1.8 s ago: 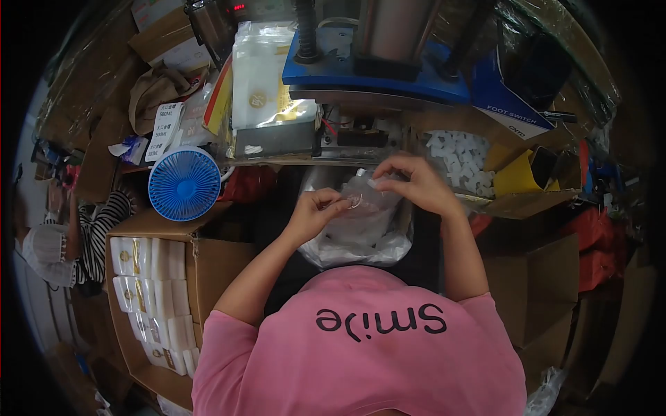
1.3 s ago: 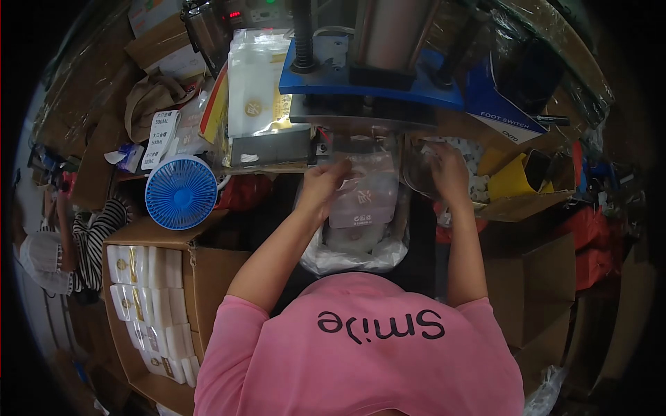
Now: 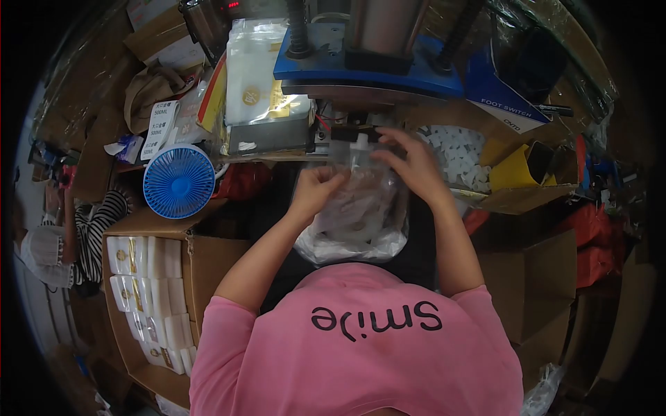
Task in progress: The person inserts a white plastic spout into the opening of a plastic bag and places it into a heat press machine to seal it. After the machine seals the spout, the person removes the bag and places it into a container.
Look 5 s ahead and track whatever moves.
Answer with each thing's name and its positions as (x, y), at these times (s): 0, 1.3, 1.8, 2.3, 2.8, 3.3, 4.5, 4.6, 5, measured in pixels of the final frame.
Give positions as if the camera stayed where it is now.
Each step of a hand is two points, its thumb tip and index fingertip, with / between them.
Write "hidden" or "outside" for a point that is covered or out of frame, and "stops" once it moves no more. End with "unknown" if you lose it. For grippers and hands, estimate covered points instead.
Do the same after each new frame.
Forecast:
clear printed plastic bag: hidden (351, 199) (363, 177) (357, 157) hidden hidden hidden hidden hidden
clear printed plastic bag: hidden hidden hidden (269, 125) (351, 199) (360, 174) hidden hidden hidden
clear printed plastic bag: hidden hidden hidden hidden hidden hidden (356, 191) (353, 177) (354, 176)
white plastic spout: hidden hidden hidden (446, 153) (353, 171) (358, 123) hidden hidden hidden
white plastic spout: hidden hidden hidden hidden hidden (418, 143) (368, 162) (361, 134) hidden
left hand: (350, 179)/(350, 185) (335, 197)/(336, 194) (348, 145)/(352, 153) (289, 155)/(277, 131) (337, 200)/(335, 199) (347, 141)/(351, 147) (343, 187)/(343, 190) (347, 168)/(348, 173) (341, 141)/(344, 147)
right hand: (376, 156)/(377, 145) (363, 178)/(358, 162) (458, 168)/(464, 159) (445, 157)/(446, 146) (367, 180)/(363, 167) (421, 148)/(421, 134) (371, 167)/(369, 153) (389, 149)/(391, 132) (444, 166)/(449, 160)

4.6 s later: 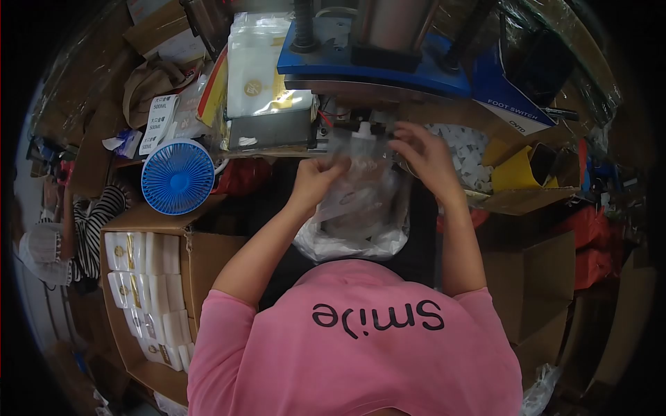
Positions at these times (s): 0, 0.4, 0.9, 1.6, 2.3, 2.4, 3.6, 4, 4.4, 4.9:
clear printed plastic bag: (356, 175) (357, 173) (358, 158) hidden hidden hidden hidden hidden hidden hidden
clear printed plastic bag: hidden hidden (270, 130) (356, 173) (362, 169) (362, 169) hidden hidden hidden hidden
clear printed plastic bag: hidden hidden hidden hidden hidden hidden (329, 161) (358, 188) (363, 173) (360, 160)
stack of gold-printed plastic bags: (263, 75) (263, 75) (263, 75) (263, 75) (263, 75) (260, 72) (266, 102) stops
white plastic spout: hidden hidden (431, 139) (361, 123) hidden hidden hidden hidden hidden hidden
white plastic spout: hidden hidden hidden hidden hidden hidden (406, 149) (368, 144) hidden hidden
left hand: (349, 165)/(351, 170) (344, 137)/(347, 144) (265, 147)/(265, 142) (348, 155)/(349, 162) (280, 72)/(276, 58) (275, 60)/(271, 43) (326, 177)/(325, 174) (349, 172)/(350, 174) (349, 138)/(351, 147) (267, 152)/(268, 144)
right hand: (393, 147)/(395, 130) (447, 165)/(452, 159) (429, 146)/(430, 135) (386, 176)/(384, 163) (348, 212)/(347, 201) (357, 217)/(356, 207) (409, 158)/(416, 145) (390, 157)/(397, 139) (460, 154)/(469, 147) (456, 143)/(457, 142)

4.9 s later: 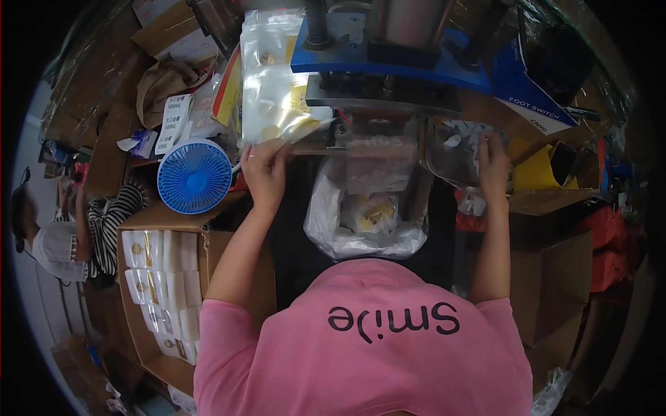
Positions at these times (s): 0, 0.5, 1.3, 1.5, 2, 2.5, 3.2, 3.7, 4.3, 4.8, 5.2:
clear printed plastic bag: (288, 125) (376, 192) (380, 160) (380, 160) hidden hidden hidden hidden hidden hidden hidden
clear printed plastic bag: hidden hidden (282, 109) (287, 125) (372, 198) (383, 173) (375, 188) hidden hidden hidden hidden
clear printed plastic bag: hidden hidden hidden hidden hidden hidden (326, 146) (376, 184) (377, 169) (377, 169) hidden
clear printed plastic bag: hidden hidden hidden hidden hidden hidden hidden hidden (280, 110) (347, 172) (377, 174)
white plastic spout: (482, 135) (383, 172) hidden hidden hidden hidden hidden hidden hidden hidden hidden
white plastic spout: hidden hidden hidden (449, 144) (386, 169) (380, 120) hidden hidden hidden hidden hidden
white plastic spout: hidden hidden hidden hidden hidden (480, 162) (437, 135) (383, 134) (382, 130) (381, 127) hidden
white plastic spout: hidden hidden hidden hidden hidden hidden hidden hidden (464, 150) (392, 164) (379, 125)
left hand: (284, 150)/(285, 143) (364, 196)/(364, 193) (317, 128)/(297, 106) (286, 153)/(282, 141) (361, 200)/(360, 198) (373, 144)/(374, 149) (315, 163)/(312, 161) (365, 172)/(365, 177) (313, 133)/(300, 110) (344, 187)/(342, 184) (366, 155)/(366, 159)
right hand: (477, 141)/(478, 139) (387, 176)/(385, 167) (445, 145)/(452, 143) (445, 143)/(450, 147) (382, 175)/(392, 165) (480, 163)/(488, 159) (439, 142)/(441, 133) (415, 150)/(415, 137) (465, 156)/(464, 142) (396, 168)/(400, 151) (430, 140)/(434, 130)

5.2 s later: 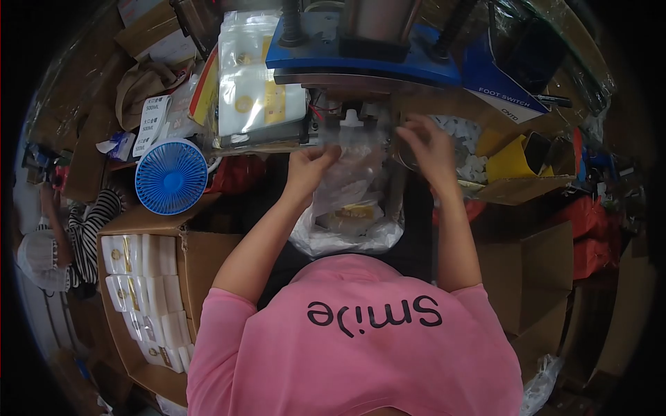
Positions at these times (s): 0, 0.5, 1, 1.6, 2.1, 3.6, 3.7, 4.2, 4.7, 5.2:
clear printed plastic bag: hidden (256, 106) (295, 139) (349, 173) (348, 162) hidden hidden hidden hidden hidden
clear printed plastic bag: hidden hidden hidden hidden hidden (254, 104) (254, 104) (321, 156) (353, 167) (354, 153)
white plastic spout: hidden hidden (424, 137) (358, 127) hidden hidden hidden hidden hidden hidden
white plastic spout: hidden hidden hidden hidden (426, 125) hidden hidden (352, 116) hidden hidden
white plastic spout: hidden hidden hidden hidden hidden hidden (446, 146) (386, 142) (353, 117) (353, 118)
left hand: (339, 150)/(339, 154) (301, 122)/(296, 116) (282, 160)/(282, 155) (334, 162)/(337, 165) (311, 123)/(306, 119) (325, 131)/(321, 132) (293, 117)/(277, 95) (306, 173)/(307, 169) (342, 154)/(342, 161) (288, 122)/(271, 100)
right hand: (402, 133)/(406, 123) (420, 135)/(425, 128) (424, 143)/(425, 132) (384, 142)/(389, 127) (428, 137)/(436, 129) (442, 143)/(441, 138) (449, 139)/(446, 138) (387, 145)/(392, 132) (396, 130)/(402, 119) (415, 133)/(425, 133)

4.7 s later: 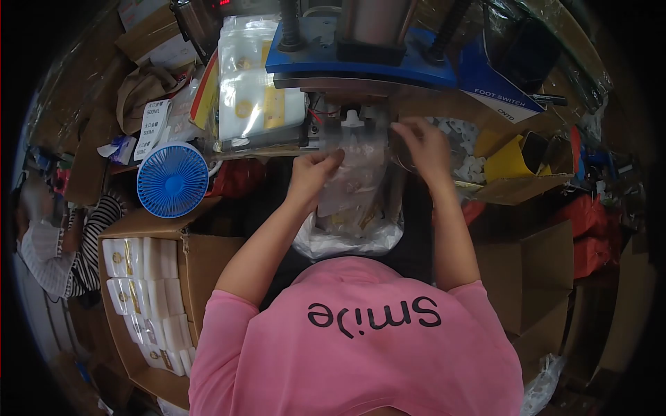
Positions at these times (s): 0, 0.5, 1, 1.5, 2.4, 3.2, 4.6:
clear printed plastic bag: (352, 170) (353, 156) (353, 156) hidden hidden hidden hidden
clear printed plastic bag: (256, 109) (256, 108) (316, 160) (354, 164) (350, 167) hidden hidden
clear printed plastic bag: hidden hidden hidden (259, 106) (300, 148) (355, 170) hidden
white plastic spout: hidden (423, 134) (364, 152) (351, 113) (350, 117) hidden hidden
white plastic spout: hidden hidden hidden hidden (402, 133) (353, 120) hidden
left hand: (341, 157)/(342, 164) (288, 125)/(270, 104) (306, 180)/(307, 175) (340, 144)/(341, 155) (290, 166)/(292, 159) (339, 136)/(343, 146) (344, 142)/(346, 151)
right hand: (394, 132)/(400, 122) (413, 135)/(423, 135) (368, 151)/(376, 143) (426, 134)/(435, 123) (408, 136)/(412, 126) (447, 139)/(453, 133) (423, 129)/(426, 122)

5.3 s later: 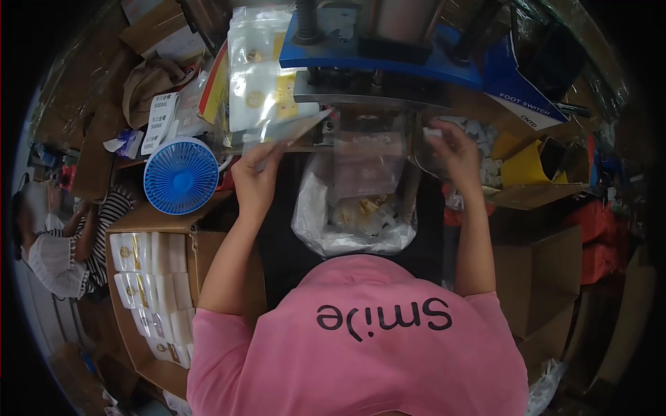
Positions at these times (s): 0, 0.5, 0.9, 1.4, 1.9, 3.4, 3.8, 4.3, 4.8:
clear printed plastic bag: (286, 130) (365, 182) (371, 169) (367, 151) hidden hidden hidden hidden hidden
clear printed plastic bag: hidden (270, 99) (270, 99) (280, 127) (364, 182) (361, 184) hidden hidden hidden
clear printed plastic bag: hidden hidden hidden hidden hidden (339, 168) (365, 170) (365, 162) (365, 162)
clear printed plastic bag: hidden hidden hidden hidden hidden hidden (268, 102) (268, 102) (322, 146)
white plastic spout: (432, 133) (377, 143) hidden hidden hidden hidden hidden hidden hidden
white plastic spout: hidden hidden hidden (450, 133) (384, 156) (362, 139) hidden hidden hidden
white plastic spout: hidden hidden hidden hidden hidden (380, 159) (370, 117) stops
left hand: (278, 149)/(280, 145) (349, 176)/(350, 179) (356, 136)/(359, 143) (276, 148)/(275, 140) (344, 187)/(345, 185) (331, 181)/(330, 177) (355, 150)/(355, 156) (321, 123)/(320, 117) (319, 166)/(318, 162)
right hand: (429, 141)/(432, 125) (390, 154)/(389, 135) (453, 135)/(456, 125) (447, 138)/(451, 128) (384, 164)/(384, 149) (388, 163)/(389, 149) (440, 136)/(448, 123) (447, 144)/(449, 136) (424, 144)/(423, 130)

